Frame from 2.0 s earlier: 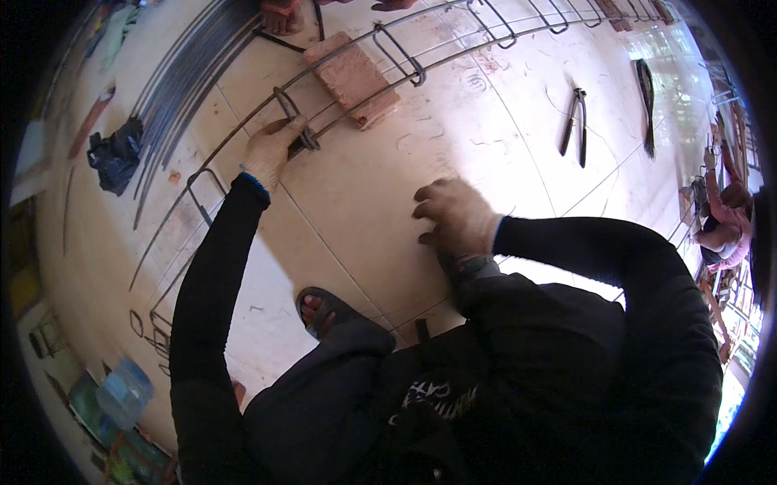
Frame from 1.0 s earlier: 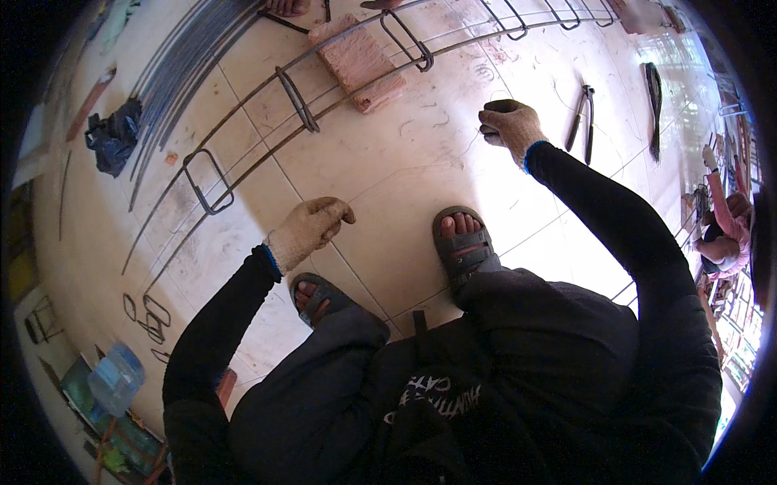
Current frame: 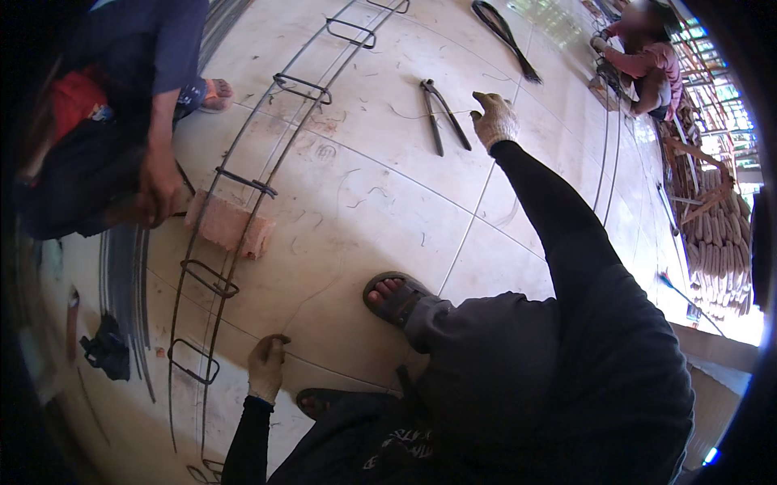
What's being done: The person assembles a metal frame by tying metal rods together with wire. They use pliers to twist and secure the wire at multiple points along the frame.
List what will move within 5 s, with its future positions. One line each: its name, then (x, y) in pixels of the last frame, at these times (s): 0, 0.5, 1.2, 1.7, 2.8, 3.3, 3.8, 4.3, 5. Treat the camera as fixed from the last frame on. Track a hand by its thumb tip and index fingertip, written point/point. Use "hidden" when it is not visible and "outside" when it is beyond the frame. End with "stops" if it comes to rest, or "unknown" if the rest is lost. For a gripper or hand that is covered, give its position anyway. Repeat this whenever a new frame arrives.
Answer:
thin metal tie wire: (340, 274) (327, 236) (269, 255) (310, 214) (266, 286) (265, 304) (267, 334) (233, 348) (242, 324)
left hand: (277, 339)/(286, 342) (270, 352)/(279, 354) (245, 350)/(258, 346) (285, 340)/(294, 335) (235, 287)/(236, 279) (216, 305)/(224, 295) (210, 309)/(214, 300) (225, 325)/(223, 312) (232, 328)/(239, 323)
right hand: (471, 113)/(475, 97) (390, 125)/(385, 125) (385, 3)/(384, 2) (334, 212)/(328, 208) (273, 278)/(274, 274) (274, 297)/(269, 294) (254, 300)/(232, 281) (231, 292)/(218, 278) (246, 327)/(250, 317)

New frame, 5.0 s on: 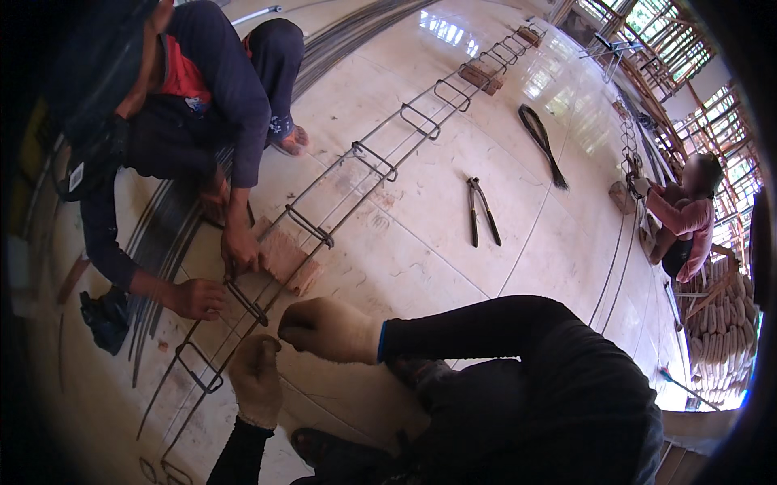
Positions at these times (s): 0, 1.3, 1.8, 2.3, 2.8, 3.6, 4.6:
thin metal tie wire: (279, 343) (274, 323) (296, 349) (305, 366) (304, 381) (304, 387) (302, 395)
left hand: (268, 343)/(272, 343) (273, 340)/(279, 348) (299, 371)/(298, 358) (297, 390)/(305, 391) (304, 393)/(316, 397) (320, 429)/(320, 426) (288, 416)/(302, 429)
right hand: (287, 344)/(289, 339) (309, 313)/(291, 305) (297, 328)/(297, 335) (310, 326)/(310, 324) (310, 362)/(308, 359) (307, 330)/(310, 325) (322, 361)/(307, 347)

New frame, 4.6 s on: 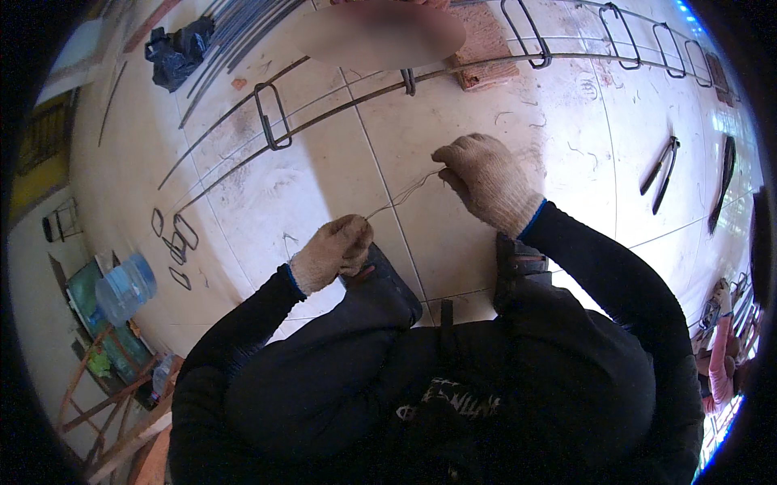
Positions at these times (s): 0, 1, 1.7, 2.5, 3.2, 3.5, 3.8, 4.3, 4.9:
thin metal tie wire: (395, 202) (406, 227) (422, 215) (405, 139) (460, 228) (458, 224) (456, 209) (440, 167) (422, 163)
left hand: (361, 218)/(364, 241) (397, 209)/(390, 219) (402, 227)/(404, 227) (386, 179)/(396, 199) (424, 163)/(418, 147) (426, 144)/(431, 140) (420, 123)/(420, 118) (405, 73)/(400, 52) (418, 67)/(410, 59)
right hand: (446, 178)/(439, 152) (434, 220)/(431, 212) (438, 208)/(445, 210) (464, 147)/(465, 145) (444, 175)/(449, 180) (439, 179)/(441, 184) (445, 158)/(443, 169) (433, 103)/(435, 113) (425, 88)/(417, 94)

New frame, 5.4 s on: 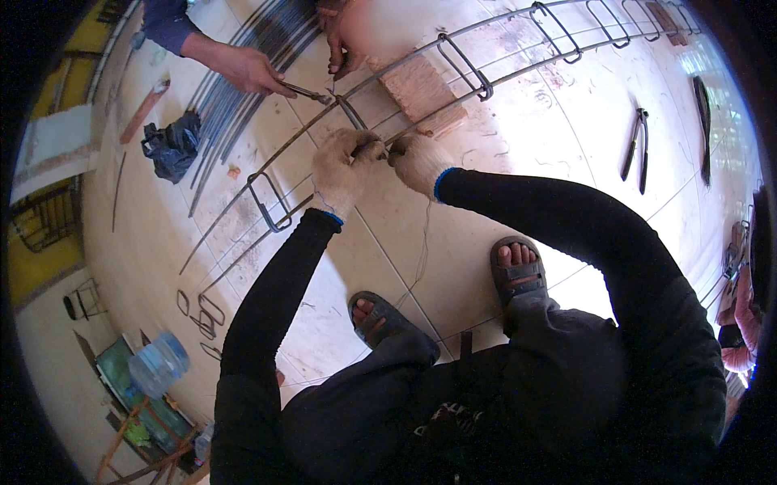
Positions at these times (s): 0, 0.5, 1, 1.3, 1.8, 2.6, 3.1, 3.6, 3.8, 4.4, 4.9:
thin metal tie wire: (426, 230) (428, 238) (384, 230) (359, 205) (340, 203) (330, 209) (318, 214) (317, 223) (283, 238) (301, 243) (293, 173)
left hand: (375, 145)/(370, 138) (375, 152)/(374, 144) (375, 156)/(382, 145) (376, 156)/(382, 144) (373, 151)/(373, 140) (367, 144)/(368, 140) (364, 142)/(364, 139) (361, 151)/(360, 145) (361, 145)/(364, 144) (377, 145)/(381, 147) (231, 188)/(231, 172)
right hand: (392, 159)/(397, 159) (389, 164)/(391, 164) (381, 174)/(385, 177) (376, 177)/(379, 173) (387, 156)/(389, 148) (391, 163)/(393, 152) (385, 165)/(389, 137) (378, 158)/(388, 150) (375, 157)/(389, 149) (370, 153)/(369, 147) (376, 155)/(378, 151)

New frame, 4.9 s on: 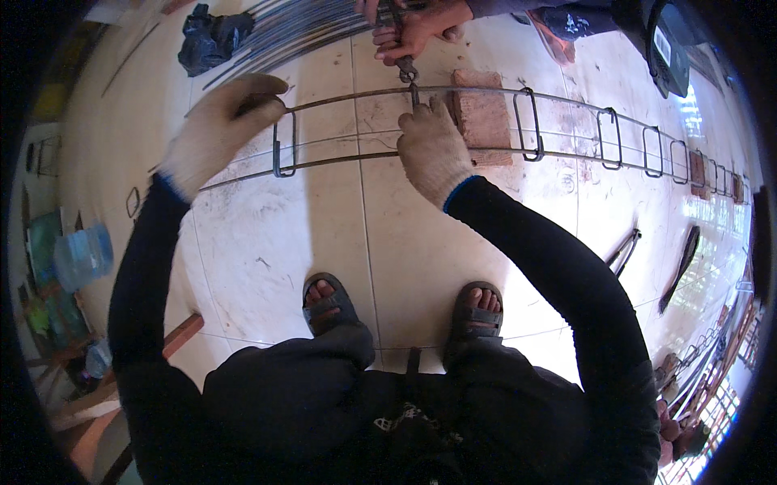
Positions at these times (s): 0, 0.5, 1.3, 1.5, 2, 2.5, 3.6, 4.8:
thin metal tie wire: (334, 127) (349, 145) (437, 249) (434, 256) (417, 234) (413, 234) (397, 170) (417, 182)
left hand: (275, 105)/(278, 90) (400, 202)/(398, 154) (411, 351)/(431, 342) (407, 243)/(400, 211) (416, 164)/(417, 164) (414, 163)/(410, 167) (409, 148)/(399, 149) (413, 150)/(410, 166)
right hand: (412, 153)/(415, 150) (413, 149)/(415, 147) (409, 149)/(411, 149) (409, 151)/(411, 151) (411, 156)/(413, 149) (440, 144)/(443, 126) (428, 161)/(426, 147) (411, 164)/(409, 164)

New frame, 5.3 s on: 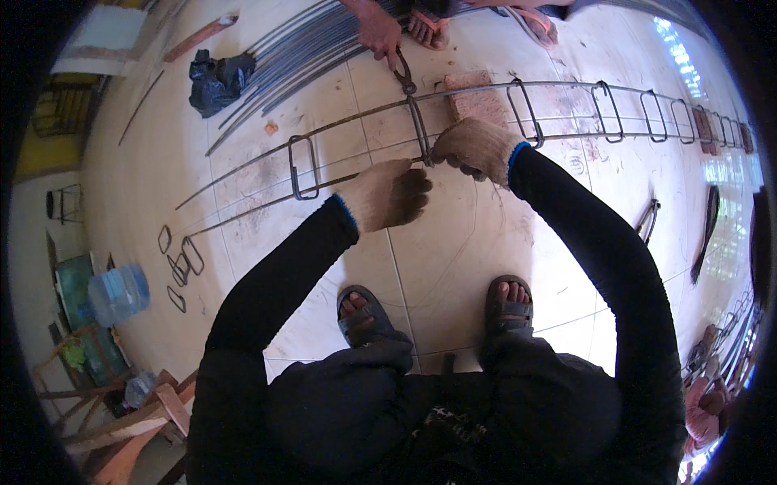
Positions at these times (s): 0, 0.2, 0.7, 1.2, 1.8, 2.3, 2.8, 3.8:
thin metal tie wire: (471, 212) (492, 223) (486, 245) (421, 179) (389, 247) (428, 240) (441, 227) (432, 227)
black long-handled pliers: (648, 222) (648, 222) (648, 222) (648, 222) (648, 222) (648, 222) (641, 237) (482, 224)
left hand: (408, 163)/(422, 176) (430, 152)/(440, 163) (429, 151)/(425, 162) (410, 129)/(410, 157) (385, 154)/(396, 161) (390, 165)/(409, 180) (440, 167)/(414, 174) (413, 164)/(426, 173)
right hand: (449, 162)/(441, 167) (450, 148)/(439, 147) (469, 169)/(472, 171) (417, 194)/(425, 205) (413, 165)/(417, 164) (598, 171)/(609, 168) (621, 236)/(631, 244) (484, 241)/(467, 224)

